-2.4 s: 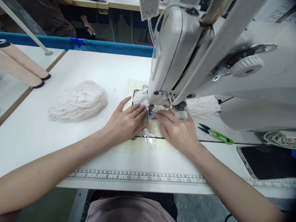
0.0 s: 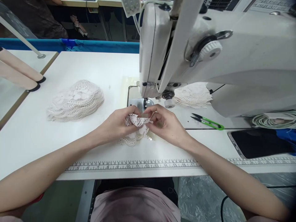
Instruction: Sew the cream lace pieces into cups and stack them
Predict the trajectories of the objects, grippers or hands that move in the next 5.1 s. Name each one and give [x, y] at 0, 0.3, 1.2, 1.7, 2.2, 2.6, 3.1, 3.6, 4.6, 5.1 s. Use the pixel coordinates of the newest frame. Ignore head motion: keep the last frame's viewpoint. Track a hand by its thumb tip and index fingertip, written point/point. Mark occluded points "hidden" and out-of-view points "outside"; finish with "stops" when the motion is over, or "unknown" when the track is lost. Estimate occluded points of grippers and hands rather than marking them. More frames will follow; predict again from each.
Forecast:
cream lace piece: [136, 126] [137, 126] [135, 127] [134, 128] [134, 131] [134, 137] [139, 118] [142, 120] [139, 109] [139, 109]
left hand: [142, 124]/[140, 120] [135, 121]/[134, 127] [135, 120]/[132, 127] [134, 119]/[133, 127] [136, 121]/[138, 125] [140, 128]/[146, 129] [140, 122]/[141, 106] [142, 126]/[145, 117] [145, 122]/[149, 114] [144, 119]/[150, 112]
right hand: [147, 124]/[143, 115] [148, 121]/[144, 117] [150, 122]/[145, 123] [149, 122]/[141, 121] [152, 128]/[146, 129] [150, 140]/[148, 139] [148, 116]/[144, 119] [147, 113]/[146, 117] [157, 116]/[150, 115] [158, 116]/[151, 115]

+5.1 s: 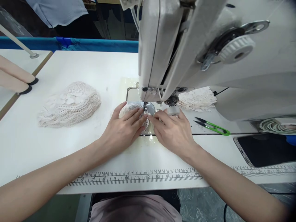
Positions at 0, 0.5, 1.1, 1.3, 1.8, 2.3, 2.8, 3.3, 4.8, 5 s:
cream lace piece: [138, 113] [137, 112] [136, 110] [136, 113] [137, 111] [138, 113] [141, 119] [141, 118] [138, 112] [136, 110]
left hand: [144, 124]/[150, 116] [144, 124]/[149, 117] [144, 124]/[148, 115] [143, 134]/[140, 128] [129, 124]/[135, 128] [127, 120]/[137, 121] [140, 124]/[147, 118] [142, 118]/[144, 117] [139, 122]/[146, 116] [141, 122]/[147, 115]
right hand: [159, 121]/[152, 120] [159, 121]/[152, 119] [157, 120]/[150, 116] [155, 123]/[146, 122] [148, 130]/[146, 126] [151, 119]/[147, 123] [150, 120]/[147, 121] [151, 114]/[148, 114] [155, 116]/[149, 119] [153, 118]/[148, 118]

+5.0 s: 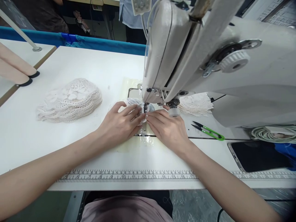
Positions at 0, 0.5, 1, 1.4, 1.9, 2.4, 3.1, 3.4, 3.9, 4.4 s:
cream lace piece: [137, 110] [132, 108] [131, 105] [131, 104] [132, 103] [132, 102] [134, 111] [134, 133] [148, 122] [151, 118]
left hand: [141, 122]/[147, 116] [143, 128]/[146, 120] [142, 126]/[147, 116] [143, 126]/[145, 116] [143, 126]/[146, 116] [144, 125]/[147, 115] [135, 115]/[138, 109] [134, 117]/[140, 114] [135, 119]/[142, 119] [137, 124]/[147, 121]
right hand: [153, 119]/[148, 119] [149, 124]/[148, 122] [149, 122]/[147, 117] [149, 121]/[148, 115] [148, 120]/[148, 112] [148, 120]/[148, 110] [141, 131]/[137, 124] [145, 131]/[142, 131] [149, 122]/[153, 126] [152, 119]/[150, 113]

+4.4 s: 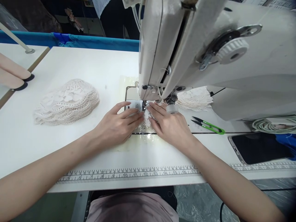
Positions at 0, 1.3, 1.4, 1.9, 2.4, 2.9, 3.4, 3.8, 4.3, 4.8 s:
cream lace piece: [150, 115] [154, 110] [153, 109] [153, 108] [152, 107] [152, 107] [152, 106] [153, 108] [153, 107] [152, 128]
left hand: [136, 122]/[146, 119] [138, 121]/[145, 119] [138, 120]/[145, 119] [137, 119]/[143, 118] [135, 116]/[142, 116] [134, 114]/[142, 113] [134, 111]/[141, 107] [136, 111]/[141, 105] [138, 117]/[141, 112] [142, 128]/[145, 120]
right hand: [151, 117]/[149, 110] [156, 121]/[147, 120] [156, 120]/[146, 119] [154, 121]/[146, 120] [155, 119]/[146, 117] [155, 118]/[146, 116] [154, 116]/[146, 113] [158, 115]/[149, 111] [161, 114]/[152, 111] [150, 124]/[148, 124]

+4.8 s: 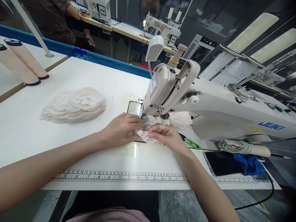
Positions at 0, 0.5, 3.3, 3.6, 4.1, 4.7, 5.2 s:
cream lace piece: [149, 136] [128, 142] [75, 150] [65, 98] [76, 101] [89, 99] [89, 99]
cream lace piece: hidden hidden hidden hidden hidden [181, 118] [175, 116]
left hand: [141, 134]/[144, 129] [144, 125]/[140, 128] [61, 119]/[65, 120] [78, 80]/[79, 85] [80, 86]/[83, 84] [100, 116]/[107, 109] [144, 135]/[147, 132]
right hand: [148, 132]/[145, 132] [147, 143]/[145, 138] [109, 149]/[99, 144] [91, 103]/[88, 91] [100, 101]/[97, 91] [144, 136]/[137, 135] [176, 117]/[176, 121]

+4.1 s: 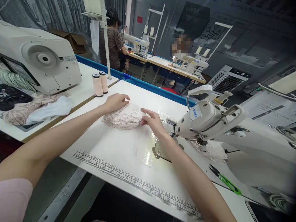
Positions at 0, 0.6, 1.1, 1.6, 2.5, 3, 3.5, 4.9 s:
cream lace piece: [126, 113] [143, 116] stops
cream lace piece: hidden [220, 149] [210, 145] [193, 164] [185, 164] [185, 163] [186, 165] [184, 166]
left hand: [129, 102]/[129, 101] [148, 130]/[152, 125] [179, 156]/[181, 154] [176, 155]/[168, 152] [170, 148]/[172, 152] [171, 152]/[171, 154] [172, 153]/[173, 156] [171, 154]/[176, 156]
right hand: [143, 117]/[140, 108] [178, 157]/[171, 155] [208, 147]/[208, 150] [172, 173]/[170, 176] [181, 157]/[178, 153] [180, 161]/[178, 161] [182, 162]/[180, 163] [183, 164]/[183, 166]

